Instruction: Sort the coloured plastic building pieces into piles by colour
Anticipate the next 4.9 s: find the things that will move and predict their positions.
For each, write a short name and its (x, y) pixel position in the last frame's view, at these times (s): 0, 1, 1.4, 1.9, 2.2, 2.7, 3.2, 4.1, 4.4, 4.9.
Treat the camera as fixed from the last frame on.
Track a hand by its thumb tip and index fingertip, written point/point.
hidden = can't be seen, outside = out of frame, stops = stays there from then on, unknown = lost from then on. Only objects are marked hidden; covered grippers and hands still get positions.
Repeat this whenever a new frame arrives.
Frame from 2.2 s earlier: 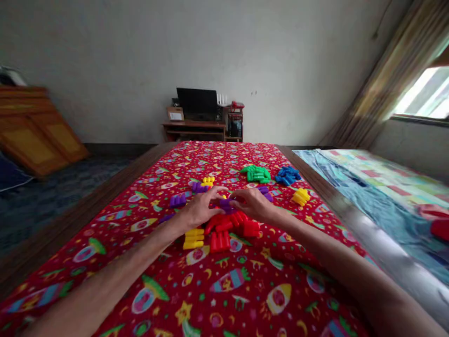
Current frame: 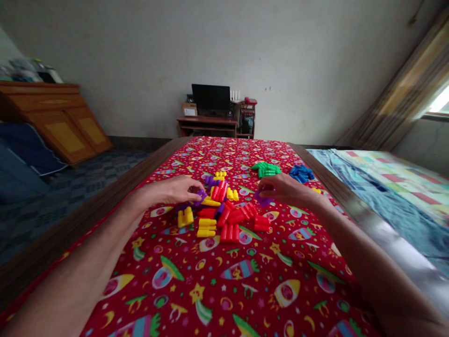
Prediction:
purple building piece: (199, 197) (256, 179) (271, 191) hidden hidden hidden hidden hidden hidden hidden
purple building piece: (182, 207) (181, 208) (181, 208) (201, 183) (238, 191) (269, 191) (269, 191) hidden hidden hidden
purple building piece: (196, 207) (196, 207) (196, 207) (195, 203) (194, 201) (193, 198) (196, 194) (275, 177) (276, 186) hidden
left hand: (199, 199)/(200, 199) (228, 195)/(227, 189) (184, 207)/(191, 204) (208, 183)/(209, 174) (242, 197)/(239, 182) (191, 208)/(194, 205) (193, 197)/(195, 195) (211, 175)/(213, 169) (204, 185)/(207, 173) (212, 184)/(209, 176)
right hand: (261, 194)/(260, 196) (260, 184)/(259, 188) (283, 184)/(286, 186) (264, 181)/(266, 188) (240, 197)/(237, 196) (276, 183)/(268, 182) (271, 181)/(260, 182) (277, 179)/(278, 182) (284, 183)/(286, 186) (281, 176)/(280, 183)

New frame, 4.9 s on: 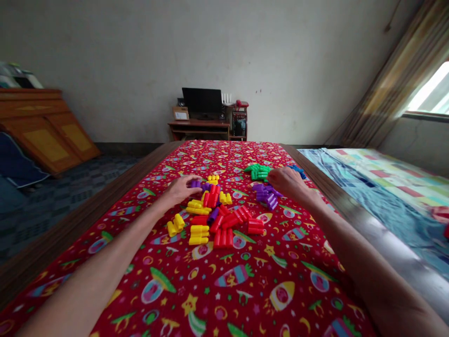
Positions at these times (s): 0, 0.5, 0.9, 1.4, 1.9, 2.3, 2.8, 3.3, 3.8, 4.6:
purple building piece: (196, 183) (241, 188) (255, 194) hidden hidden hidden hidden hidden hidden hidden
purple building piece: (206, 187) (206, 187) (206, 187) (210, 175) (258, 189) (258, 189) hidden hidden hidden hidden
purple building piece: hidden hidden hidden hidden hidden (212, 186) (244, 193) (255, 195) hidden hidden
purple building piece: hidden hidden hidden hidden hidden (217, 205) (217, 205) (218, 202) (213, 195) (263, 193)
red building piece: (211, 197) (211, 197) (211, 197) (211, 197) (211, 197) (210, 200) (209, 201) (207, 201) stops
left hand: (204, 188)/(201, 181) (238, 188)/(237, 177) (209, 188)/(213, 186) (215, 179)/(209, 172) (212, 185)/(218, 183) (211, 188)/(209, 186) (232, 192)/(233, 188) (211, 205)/(218, 201) (208, 195)/(208, 194) (209, 220)/(213, 215)
right hand: (273, 178)/(273, 184) (238, 192)/(239, 195) (253, 188)/(254, 191) (244, 187)/(241, 184) (266, 183)/(268, 188) (268, 177)/(271, 186) (250, 190)/(248, 193) (262, 190)/(261, 196) (248, 193)/(251, 202) (269, 187)/(282, 194)

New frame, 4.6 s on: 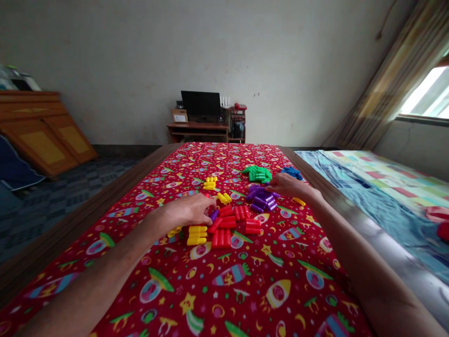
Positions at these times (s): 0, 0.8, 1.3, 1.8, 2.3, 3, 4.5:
purple building piece: (214, 215) (220, 204) (252, 177) (269, 189) hidden hidden hidden
yellow building piece: (224, 198) (224, 198) (224, 198) (224, 198) (224, 198) (224, 198) (306, 188)
left hand: (207, 221)/(211, 216) (217, 206)/(217, 208) (227, 191)/(226, 184) (207, 187)/(210, 189) (205, 186)/(208, 189) (201, 187)/(205, 188) (194, 185)/(198, 181)
right hand: (267, 188)/(278, 194) (253, 188)/(256, 196) (258, 180)/(256, 183) (282, 199)/(285, 200) (278, 178)/(278, 186) (277, 187)/(276, 193) (304, 184)/(302, 179)

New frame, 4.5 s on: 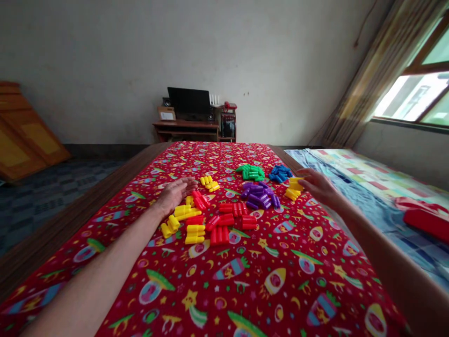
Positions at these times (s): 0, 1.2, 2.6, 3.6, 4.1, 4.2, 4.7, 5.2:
yellow building piece: (213, 186) (213, 186) (213, 186) (227, 173) (299, 195) (299, 195) hidden hidden
left hand: (188, 185)/(192, 180) (185, 184)/(187, 179) (187, 186)/(191, 181) (180, 185)/(182, 178) (181, 185)/(183, 178) (181, 185)/(184, 178) (180, 184)/(182, 177) (172, 181)/(167, 173)
right hand: (295, 181)/(292, 176) (214, 189)/(212, 183) (284, 203)/(282, 207) (227, 178)/(223, 173) unknown

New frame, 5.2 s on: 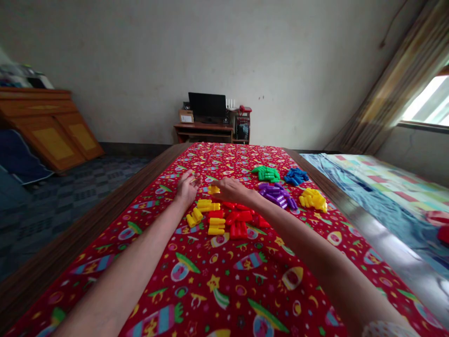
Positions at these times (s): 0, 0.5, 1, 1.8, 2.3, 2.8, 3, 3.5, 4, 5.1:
yellow building piece: (213, 190) (314, 177) (314, 182) (316, 195) hidden hidden hidden hidden hidden hidden
yellow building piece: (204, 203) (204, 203) (204, 203) (233, 184) (239, 184) (321, 187) (314, 195) hidden hidden hidden
yellow building piece: (213, 207) (213, 207) (213, 207) (238, 198) (239, 209) (240, 209) (241, 208) (252, 188) (272, 177) (314, 195)
left hand: (196, 177)/(192, 169) (199, 177)/(197, 171) (199, 178)/(198, 171) (200, 177)/(198, 171) (223, 189)/(224, 184) (235, 210)/(237, 209) (236, 208)/(236, 209) (248, 187)/(243, 181) (255, 184)/(248, 184) (208, 227)/(209, 217)
right hand: (215, 195)/(212, 187) (311, 181)/(307, 175) (284, 181)/(279, 185) (231, 188)/(226, 183) (235, 188)/(231, 183) (318, 181)/(317, 183) (314, 185)/(313, 189) unknown

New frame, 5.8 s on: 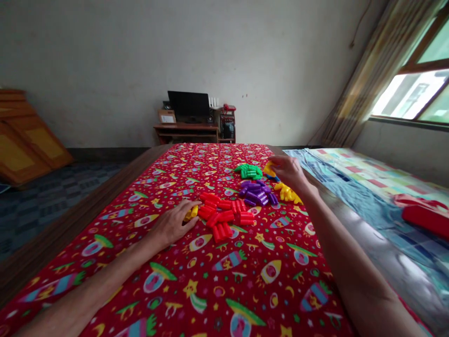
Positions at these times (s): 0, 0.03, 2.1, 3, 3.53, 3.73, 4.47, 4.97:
yellow building piece: (269, 169) (276, 171) (286, 187) hidden hidden hidden hidden hidden
yellow building piece: (192, 213) (192, 212) (289, 189) hidden hidden hidden hidden hidden
red building piece: (222, 232) (222, 232) (222, 232) (221, 234) (213, 252) stops
red building piece: (246, 218) (246, 218) (246, 218) (231, 220) hidden hidden hidden hidden
red building piece: (210, 199) (210, 199) (210, 199) (210, 199) (202, 207) stops
red building piece: (206, 213) (206, 213) (206, 213) (206, 213) (197, 223) stops
red building piece: (224, 217) (224, 217) (224, 217) (213, 223) (216, 234) stops
red building piece: (238, 206) (238, 206) (238, 206) (230, 215) (226, 221) (227, 220) (228, 220) (268, 215)
left hand: (197, 217)/(202, 204) (196, 216)/(202, 204) (186, 207)/(186, 201) (187, 205)/(189, 196) (188, 207)/(193, 201) (189, 209)/(193, 201) (189, 211)/(191, 201) (189, 212)/(192, 201)
right hand: (272, 168)/(265, 166) (279, 168)/(272, 167) (269, 170)/(266, 172) (222, 219)/(219, 208) (231, 232)/(227, 220) (236, 243)/(233, 231) (248, 222)/(242, 221) (264, 226)/(255, 216)

